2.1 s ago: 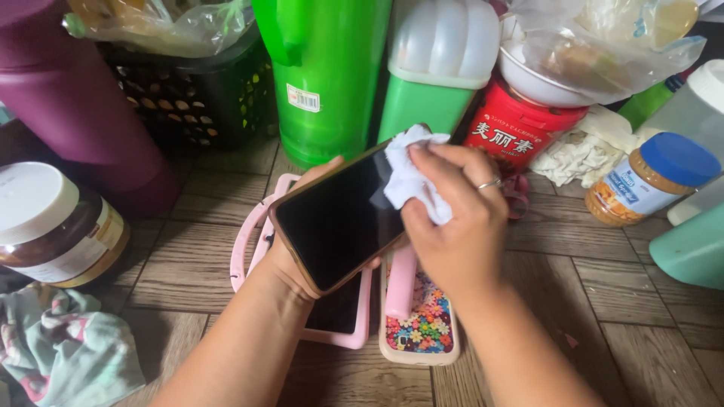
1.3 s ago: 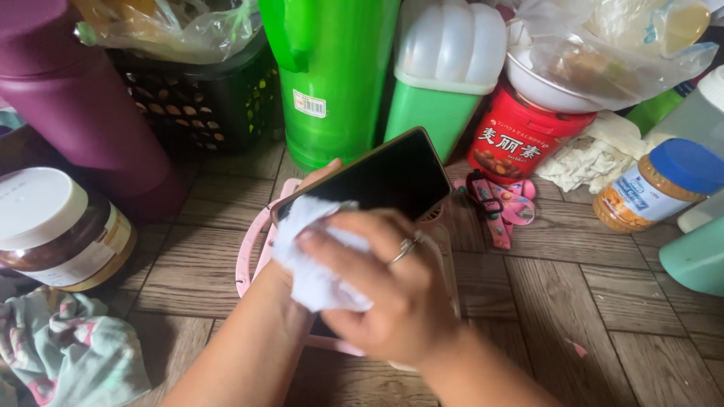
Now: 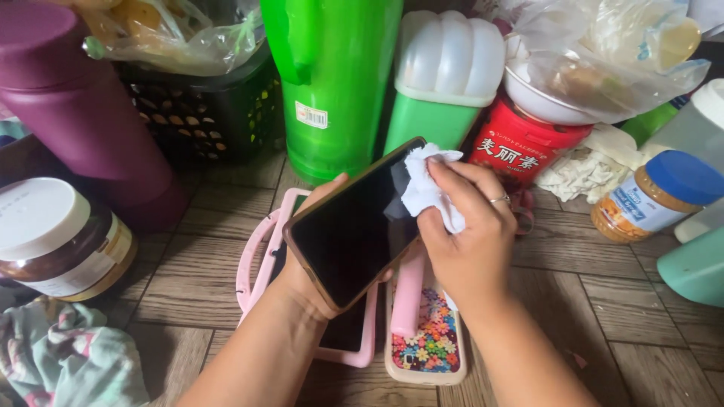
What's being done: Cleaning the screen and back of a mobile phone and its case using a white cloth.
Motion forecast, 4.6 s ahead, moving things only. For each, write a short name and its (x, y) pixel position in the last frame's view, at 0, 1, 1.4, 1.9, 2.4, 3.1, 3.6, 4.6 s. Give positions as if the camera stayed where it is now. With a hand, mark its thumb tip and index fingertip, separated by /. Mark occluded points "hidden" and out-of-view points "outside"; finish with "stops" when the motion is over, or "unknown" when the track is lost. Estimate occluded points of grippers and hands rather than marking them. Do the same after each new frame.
smartphone in brown case: (360, 224) (352, 220) (357, 214) (362, 213) (361, 222) (364, 235) (362, 241) (357, 243)
white cloth: (430, 187) (418, 188) (355, 234) (339, 247) (342, 239) (432, 183) (427, 185) (412, 194)
left hand: (334, 176)/(388, 191) (331, 183)/(373, 186) (331, 191)/(369, 197) (356, 201)/(389, 207) (335, 185)/(370, 190) (342, 176)/(390, 193) (348, 180)/(388, 200) (341, 196)/(375, 204)
right hand: (422, 214)/(420, 168) (418, 217)/(415, 168) (370, 263)/(359, 208) (353, 277)/(343, 225) (357, 268)/(346, 215) (421, 214)/(423, 162) (417, 220)/(417, 169) (404, 230)/(402, 179)

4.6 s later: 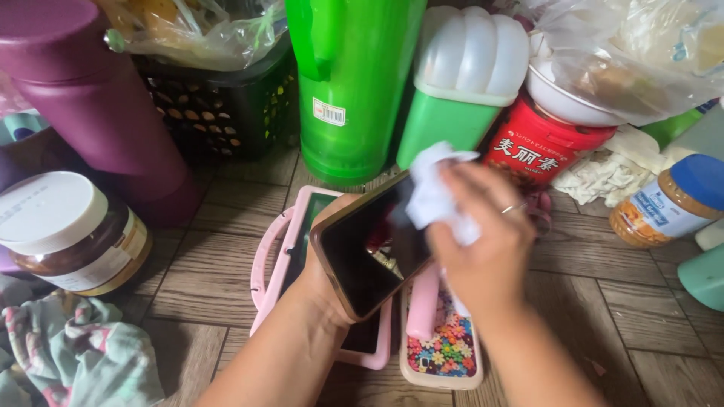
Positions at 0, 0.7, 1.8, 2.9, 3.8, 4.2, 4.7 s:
smartphone in brown case: (380, 240) (393, 226) (386, 212) (401, 216) (392, 238) (357, 209) (377, 216)
white cloth: (439, 191) (365, 235) (338, 261) (348, 256) (418, 200) (385, 217) (429, 198)
left hand: (364, 192)/(400, 201) (377, 196)/(410, 203) (352, 188)/(376, 203) (362, 187)/(397, 201) (368, 185)/(409, 195) (323, 176)/(367, 173) (337, 176)/(381, 166)
right hand: (429, 228)/(430, 176) (391, 259)/(384, 203) (363, 281)/(351, 226) (357, 284)/(338, 242) (419, 242)/(408, 188) (404, 244)/(396, 190) (436, 229)/(433, 173)

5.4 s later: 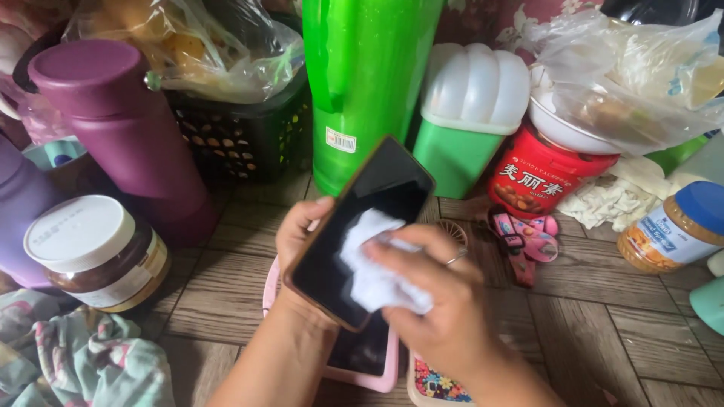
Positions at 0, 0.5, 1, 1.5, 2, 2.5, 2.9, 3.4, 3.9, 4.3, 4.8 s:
smartphone in brown case: (361, 233) (366, 240) (375, 250) (380, 257) (382, 261) (395, 254) (388, 251) (385, 246) (379, 237) (381, 239) (384, 241)
white cloth: (379, 261) (386, 259) (389, 261) (388, 256) (415, 237) (428, 231) (423, 227) (435, 217) (432, 219) (413, 239) (408, 240)
left hand: (328, 202)/(376, 193) (338, 204)/(384, 198) (350, 213)/(385, 218) (359, 216)/(403, 211) (366, 211)/(415, 215) (368, 220)/(410, 221) (364, 208)/(414, 202) (350, 193)/(413, 187) (325, 187)/(405, 177) (329, 191)/(408, 178) (330, 196)/(409, 177)
right hand: (404, 291)/(387, 237) (409, 291)/(396, 236) (406, 291)/(400, 233) (404, 288)/(399, 230) (412, 272)/(416, 218) (422, 261)/(422, 211) (417, 266)/(409, 213) (435, 253)/(421, 203) (433, 259)/(416, 212) (419, 270)/(413, 229) (421, 268)/(411, 227)

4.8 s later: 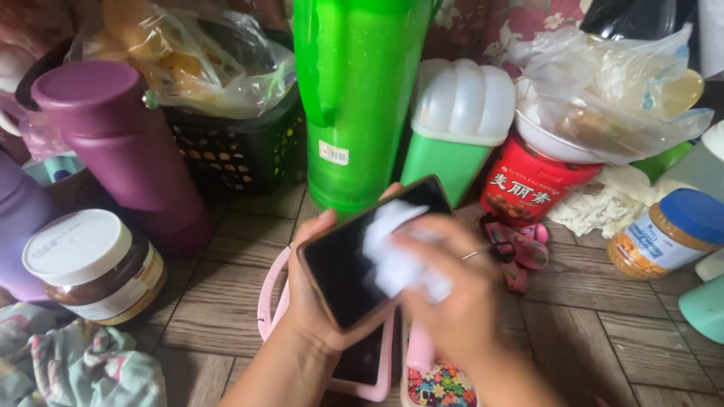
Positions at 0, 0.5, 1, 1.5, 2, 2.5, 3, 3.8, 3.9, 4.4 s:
smartphone in brown case: (376, 251) (384, 262) (387, 263) (386, 257) (388, 258) (368, 241) (365, 238) (376, 262) (369, 255) (381, 264)
white cloth: (399, 250) (390, 256) (387, 259) (352, 293) (357, 283) (334, 301) (338, 309) (448, 224) (404, 243) (430, 234)
left hand: (323, 208)/(399, 188) (336, 225)/(412, 199) (341, 231)/(412, 195) (352, 227)/(401, 196) (346, 215)/(406, 198) (326, 214)/(385, 184) (317, 220)/(379, 178) (329, 231)/(396, 183) (325, 228)/(390, 183) (340, 230)/(397, 190)
right hand: (413, 277)/(402, 237) (402, 283)/(394, 238) (402, 286)/(394, 241) (363, 317)/(351, 274) (367, 317)/(352, 270) (343, 332)/(326, 293) (352, 336)/(329, 296) (440, 260)/(435, 211) (412, 282)/(402, 233) (426, 264)/(421, 218)

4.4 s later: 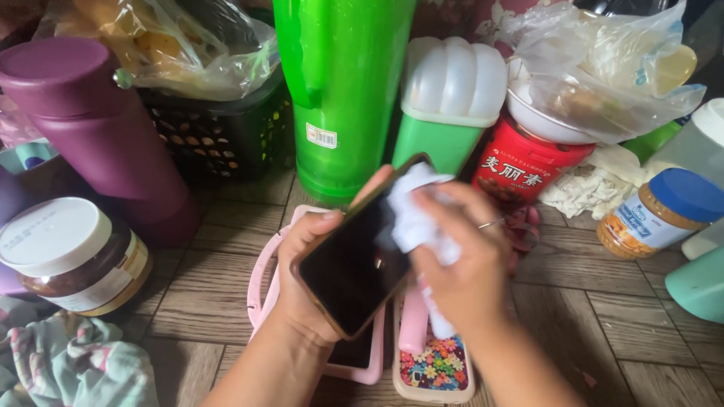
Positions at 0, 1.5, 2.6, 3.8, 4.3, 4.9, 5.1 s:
smartphone in brown case: (371, 246) (383, 265) (374, 262) (373, 271) (378, 259) (378, 269) (385, 233)
white cloth: (421, 216) (445, 213) (435, 207) (428, 219) (387, 238) (444, 208) (339, 279)
left hand: (328, 213)/(387, 171) (354, 223)/(405, 185) (352, 216)/(401, 181) (352, 216)/(400, 181) (349, 205)/(396, 191) (356, 221)/(408, 185) (338, 211)/(395, 179)
right hand: (417, 247)/(412, 199) (428, 231)/(432, 188) (421, 236)/(420, 189) (419, 241)/(419, 195) (383, 274)/(376, 224) (441, 232)/(437, 185) (360, 294)/(345, 248)

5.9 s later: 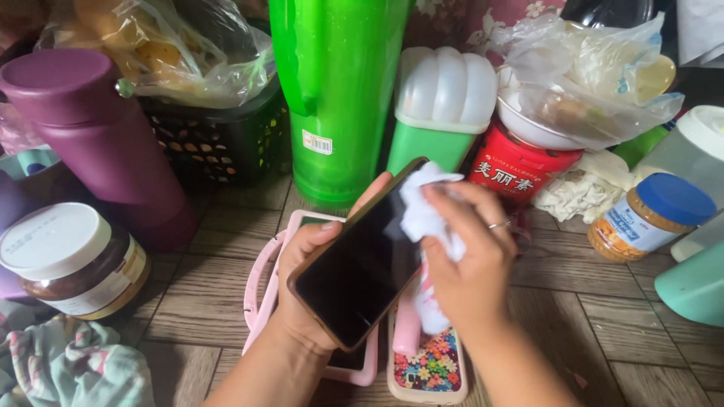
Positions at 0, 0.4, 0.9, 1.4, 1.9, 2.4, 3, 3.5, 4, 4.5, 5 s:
smartphone in brown case: (368, 254) (343, 234) (344, 230) (342, 229) (357, 248) (364, 256) (371, 258) (369, 263) (379, 260) (391, 247) (392, 226)
white cloth: (429, 214) (335, 278) (336, 276) (335, 284) (368, 259) (392, 230) (365, 262) (396, 230) (407, 235) (440, 248) (424, 221)
left hand: (330, 224)/(389, 177) (300, 214)/(353, 167) (298, 215)/(354, 165) (297, 214)/(354, 164) (316, 220)/(371, 174) (329, 227)/(387, 179) (339, 225)/(394, 181) (344, 224)/(388, 185) (361, 224)/(395, 181) (388, 231)/(371, 184) (364, 214)/(377, 168)
right hand: (428, 240)/(423, 193) (350, 303)/(335, 258) (351, 302)/(336, 256) (353, 299)/(341, 255) (382, 283)/(375, 236) (391, 266)/(388, 219) (378, 289)/(374, 237) (399, 263)/(401, 213) (395, 258)/(409, 210) (424, 241)/(425, 211) (411, 243)/(439, 189)

